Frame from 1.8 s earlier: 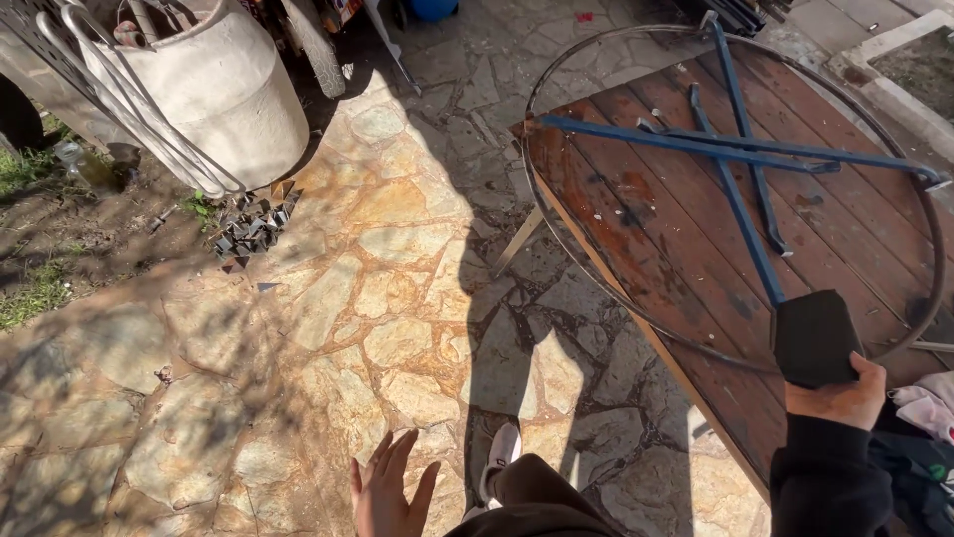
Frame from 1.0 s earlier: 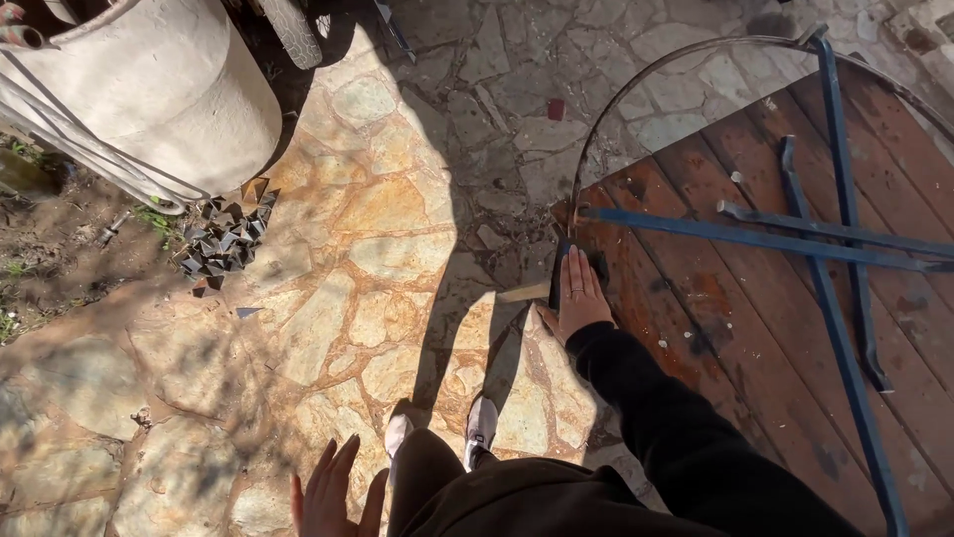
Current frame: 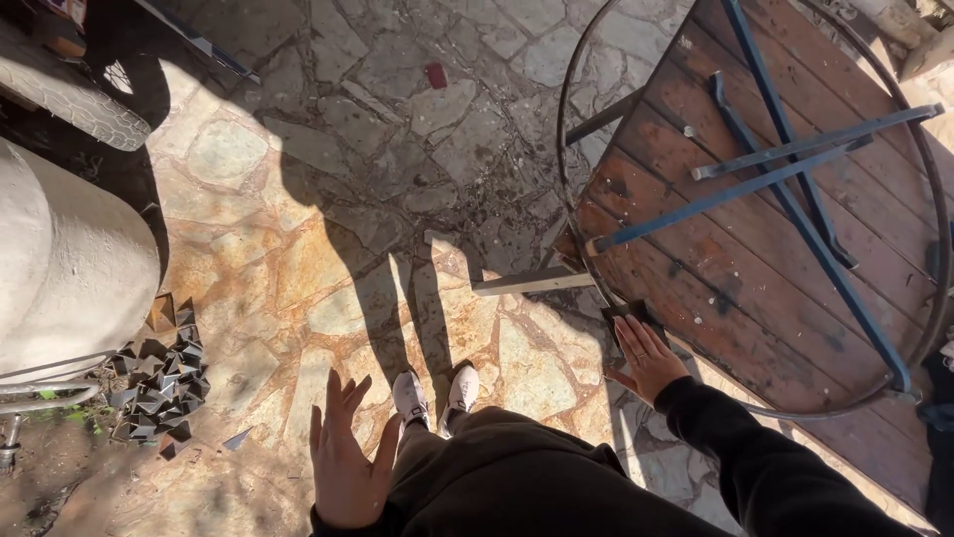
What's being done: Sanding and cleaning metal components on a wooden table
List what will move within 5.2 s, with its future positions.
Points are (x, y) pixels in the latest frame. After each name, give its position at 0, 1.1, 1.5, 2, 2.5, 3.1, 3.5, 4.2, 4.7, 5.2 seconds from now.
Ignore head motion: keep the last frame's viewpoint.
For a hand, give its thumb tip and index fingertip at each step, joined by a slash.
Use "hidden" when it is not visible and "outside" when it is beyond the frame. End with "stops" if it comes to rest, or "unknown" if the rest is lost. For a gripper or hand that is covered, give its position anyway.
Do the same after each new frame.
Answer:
dark sandpaper sheet: (630, 327) (613, 294) (599, 284) (688, 360) (710, 380) (623, 312) (643, 339) (652, 342) (600, 294) (598, 307)
left hand: (400, 422)/(338, 374) (476, 392)/(419, 338) (507, 372)/(460, 314) (534, 282)/(530, 220) (659, 248)/(685, 221) (654, 265)/(683, 242) (648, 268)/(677, 244) (636, 264)/(665, 240) (670, 231)/(698, 217) (692, 250)/(732, 232)
right hand: (602, 369)/(608, 320) (574, 342)/(590, 285) (563, 332)/(588, 275) (610, 353)/(680, 345) (663, 324)/(706, 362) (567, 281)/(640, 304) (595, 308)/(658, 329) (598, 299)/(662, 328) (551, 247)/(612, 276) (546, 254)/(613, 291)

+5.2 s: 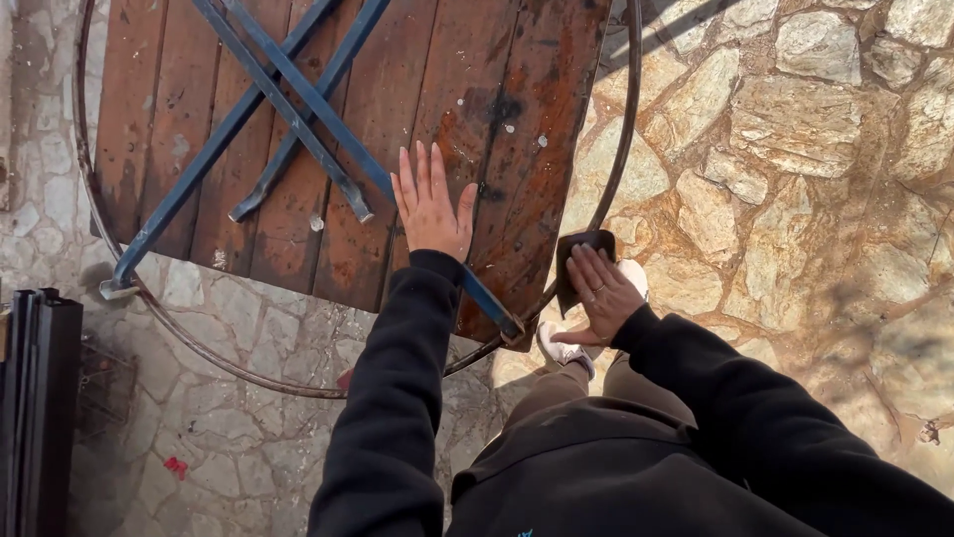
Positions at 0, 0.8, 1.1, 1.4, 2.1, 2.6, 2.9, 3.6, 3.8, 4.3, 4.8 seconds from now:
dark sandpaper sheet: (584, 268) (580, 250) (615, 155) (628, 104) (599, 222) (607, 182) (595, 195) (636, 8) (626, 160) (649, 86) (585, 265)
left hand: (476, 185)/(434, 145) (481, 184)/(440, 146) (482, 186)/(440, 150) (483, 186)/(441, 153) (483, 184)/(441, 155) (484, 190)/(443, 166) stops
right hand: (545, 346)/(562, 262) (539, 297)/(578, 234) (568, 216)/(610, 152) (585, 145)/(625, 84) (563, 279)/(583, 194) (567, 240)/(593, 158) (570, 219)/(613, 150) (607, 65)/outside (601, 229)/(605, 133) (615, 192)/(620, 106) (583, 329)/(566, 245)

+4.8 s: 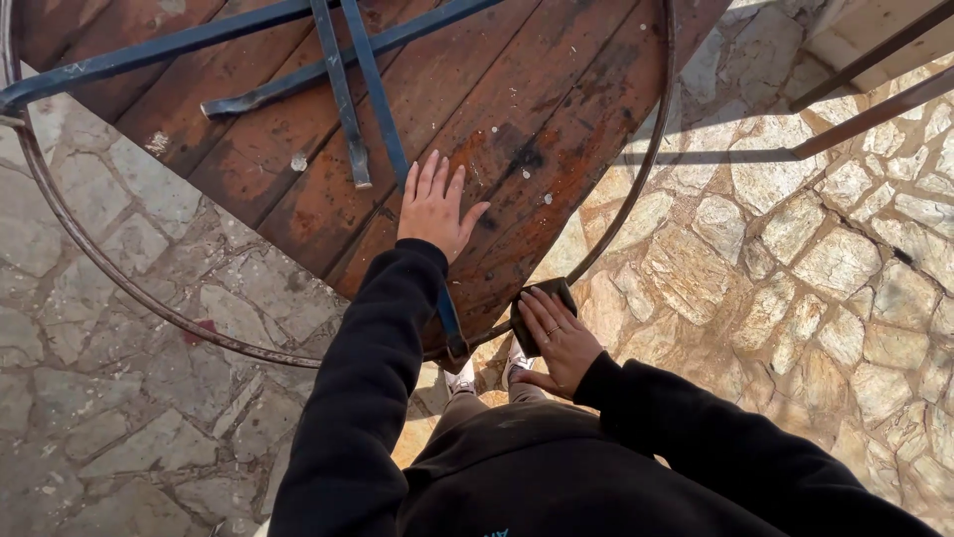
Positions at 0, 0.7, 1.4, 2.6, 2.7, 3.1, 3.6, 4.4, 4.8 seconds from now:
dark sandpaper sheet: (543, 315) (510, 341) (566, 285) (663, 89) (675, 47) (664, 55) (671, 37) (656, 106) (661, 111)
right hand: (518, 369)/(533, 290) (482, 384)/(502, 317) (515, 292)/(572, 259) (622, 110)/(667, 67) (626, 82)/(669, 41) (617, 78)/(659, 36) (623, 57)/(663, 19) (617, 126)/(652, 80) (623, 134)/(658, 85)

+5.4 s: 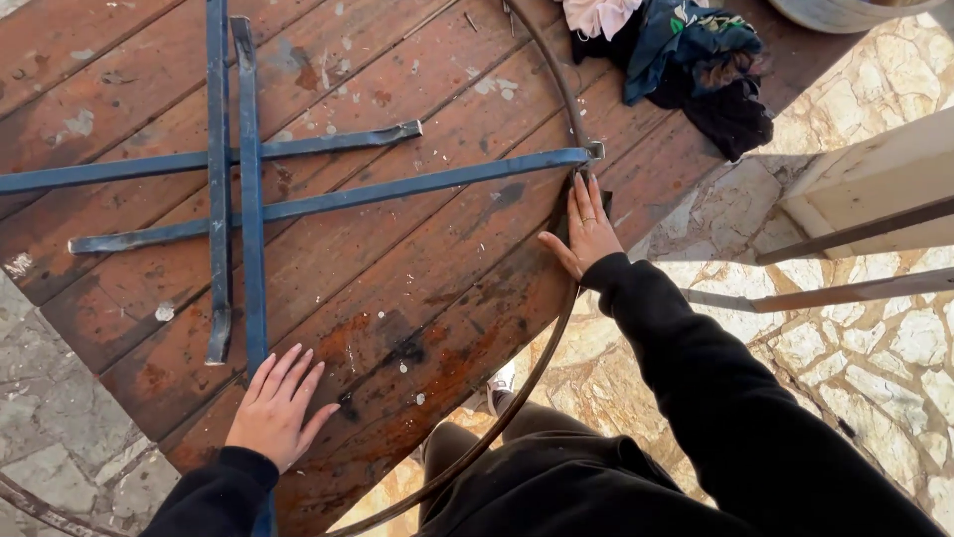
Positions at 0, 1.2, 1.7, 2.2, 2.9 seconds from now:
dark sandpaper sheet: (581, 204) (581, 288) (584, 233) (581, 257) (581, 260)
left hand: (336, 413)/(322, 370) (336, 414)/(319, 353) (339, 410)/(320, 355) (324, 392)/(320, 351) (317, 374)/(325, 345)
right hand: (541, 253)/(571, 203) (530, 304)/(579, 248) (528, 265)/(580, 212) (524, 289)/(568, 233) (530, 292)/(569, 234)

